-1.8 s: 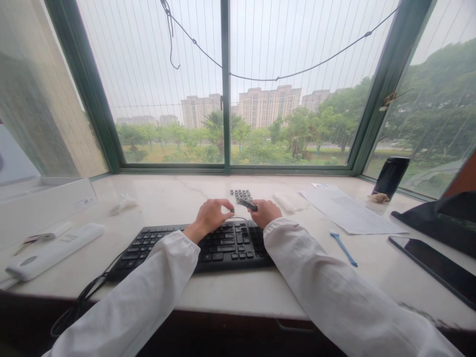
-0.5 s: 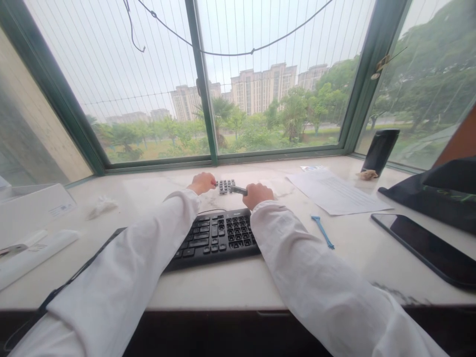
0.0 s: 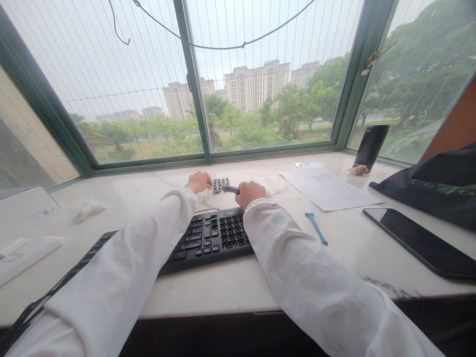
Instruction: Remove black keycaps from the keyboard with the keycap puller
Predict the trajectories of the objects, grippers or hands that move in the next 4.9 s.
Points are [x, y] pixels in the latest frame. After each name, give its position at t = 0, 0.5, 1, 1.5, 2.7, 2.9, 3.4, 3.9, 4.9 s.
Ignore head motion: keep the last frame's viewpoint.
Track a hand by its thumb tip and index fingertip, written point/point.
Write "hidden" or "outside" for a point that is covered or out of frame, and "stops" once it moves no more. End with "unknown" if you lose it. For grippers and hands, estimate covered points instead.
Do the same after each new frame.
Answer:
dark gray keycap puller: [233, 189] [233, 190] [233, 190] [232, 190] [236, 190] [233, 191] [233, 181] [239, 178] [231, 188]
left hand: [211, 187]/[211, 184] [211, 188]/[210, 184] [211, 187]/[210, 184] [211, 186]/[208, 186] [202, 269]/[224, 208] [201, 275]/[225, 208] [201, 271]/[226, 208] unknown
right hand: [240, 195]/[241, 194] [240, 195]/[241, 195] [240, 195]/[241, 195] [240, 195]/[241, 194] [238, 193]/[241, 196] [237, 195]/[239, 197] [225, 184]/[228, 190] [224, 174]/[231, 191] [220, 180]/[227, 203]

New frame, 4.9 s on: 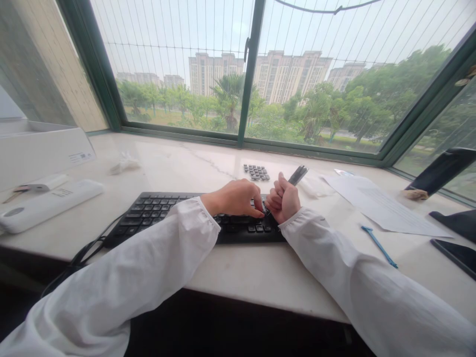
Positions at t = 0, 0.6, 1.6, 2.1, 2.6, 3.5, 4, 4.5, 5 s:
dark gray keycap puller: [295, 178] [290, 178] [313, 174] [303, 174] [288, 178] [282, 186] [275, 191] [272, 196] [279, 201]
right hand: [284, 167]/[285, 193] [274, 170]/[282, 195] [289, 165]/[295, 192] [284, 165]/[291, 191] [269, 174]/[277, 199] [261, 184]/[267, 207] [255, 189]/[264, 208] [250, 195]/[262, 211] [251, 199]/[267, 215]

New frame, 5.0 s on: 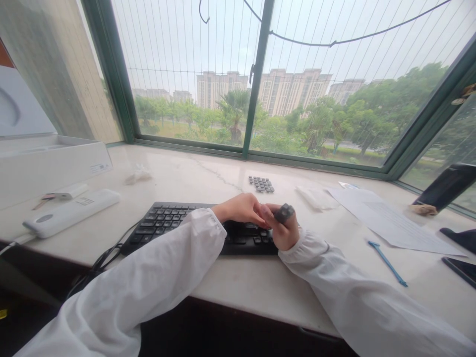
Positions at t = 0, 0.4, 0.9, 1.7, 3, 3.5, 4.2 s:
dark gray keycap puller: [284, 213] [304, 198] [302, 188] [288, 183] [286, 184] [286, 187] [281, 189]
black keycap: hidden [269, 227] [274, 233] [267, 191] [270, 193] [253, 189] [251, 182]
left hand: [266, 226]/[256, 224] [270, 227]/[266, 224] [273, 237]/[277, 230] [269, 194]/[267, 191] [272, 196]/[270, 191] [255, 191]/[252, 188] [253, 184]/[250, 184]
right hand: [257, 211]/[272, 227] [281, 190]/[286, 214] [285, 183]/[293, 205] [270, 188]/[274, 198] [269, 188]/[268, 196] [285, 191]/[283, 194] [288, 196]/[287, 196]

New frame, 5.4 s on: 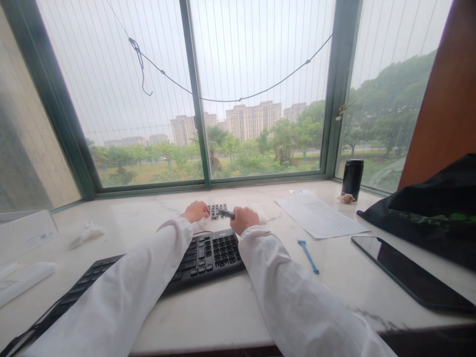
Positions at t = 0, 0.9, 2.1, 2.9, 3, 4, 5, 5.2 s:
dark gray keycap puller: [228, 214] [228, 215] [231, 208] [225, 208] [225, 207] [222, 212] [216, 212] [217, 213]
left hand: [209, 216]/[208, 213] [208, 216]/[208, 214] [201, 239]/[202, 239] [202, 239]/[204, 240] [202, 239]/[203, 241] [207, 246]/[210, 246] stops
right hand: [234, 219]/[235, 218] [235, 220]/[236, 220] [226, 208]/[230, 219] [213, 207]/[223, 223] [214, 206]/[223, 221] [209, 209]/[218, 228] [204, 211]/[213, 227] [204, 210]/[212, 227]

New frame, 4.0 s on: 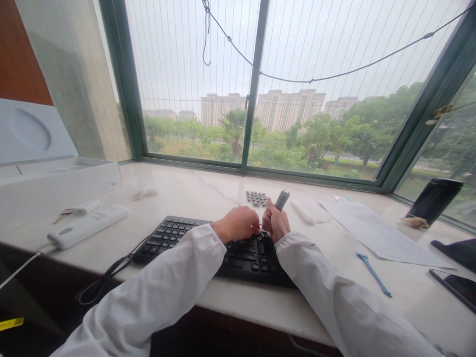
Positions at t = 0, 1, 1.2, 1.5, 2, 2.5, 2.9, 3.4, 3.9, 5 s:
dark gray keycap puller: [281, 202] [274, 201] [275, 203] [279, 202] [266, 207] [281, 195] [266, 207] [272, 203] [270, 202] [274, 205]
black keycap: hidden hidden hidden hidden hidden [254, 204] [254, 200] [257, 203] [256, 203] [240, 205]
left hand: [257, 231]/[258, 231] [259, 234]/[258, 230] [260, 233]/[257, 229] [259, 233]/[257, 230] [257, 233]/[254, 231] [256, 208]/[254, 204] [254, 202]/[255, 200] [254, 202]/[257, 202] [257, 205]/[257, 202] [241, 207]/[239, 204]
right hand: [267, 196]/[273, 217] [261, 196]/[268, 215] [262, 196]/[268, 215] [265, 196]/[268, 215] [254, 201]/[261, 219] [272, 195]/[281, 212] [265, 209]/[263, 203] [260, 204]/[260, 202] [260, 205]/[259, 204] [279, 208]/[278, 210]

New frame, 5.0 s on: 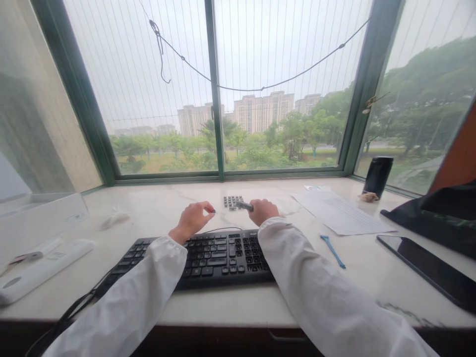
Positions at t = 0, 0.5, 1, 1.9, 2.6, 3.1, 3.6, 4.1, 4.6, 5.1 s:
dark gray keycap puller: [246, 206] [247, 206] [245, 207] [246, 208] [245, 209] [247, 210] [256, 211] [259, 217] stops
black keycap: [213, 212] [212, 203] [220, 197] hidden hidden [220, 197] stops
left hand: [214, 214]/[213, 212] [213, 205]/[211, 204] [221, 199]/[219, 197] [222, 200]/[220, 198] [221, 199]/[220, 198] [221, 195]/[219, 193] [240, 207]/[235, 206] [236, 249]/[233, 231] [225, 227]/[221, 231] [218, 225]/[219, 229]
right hand: [250, 208]/[251, 210] [253, 211]/[254, 211] [253, 212]/[254, 212] [254, 214]/[254, 213] [254, 214]/[254, 213] [256, 215]/[256, 214] [262, 218]/[264, 215] [265, 223]/[267, 220] [264, 224]/[269, 221] [259, 222]/[266, 218]

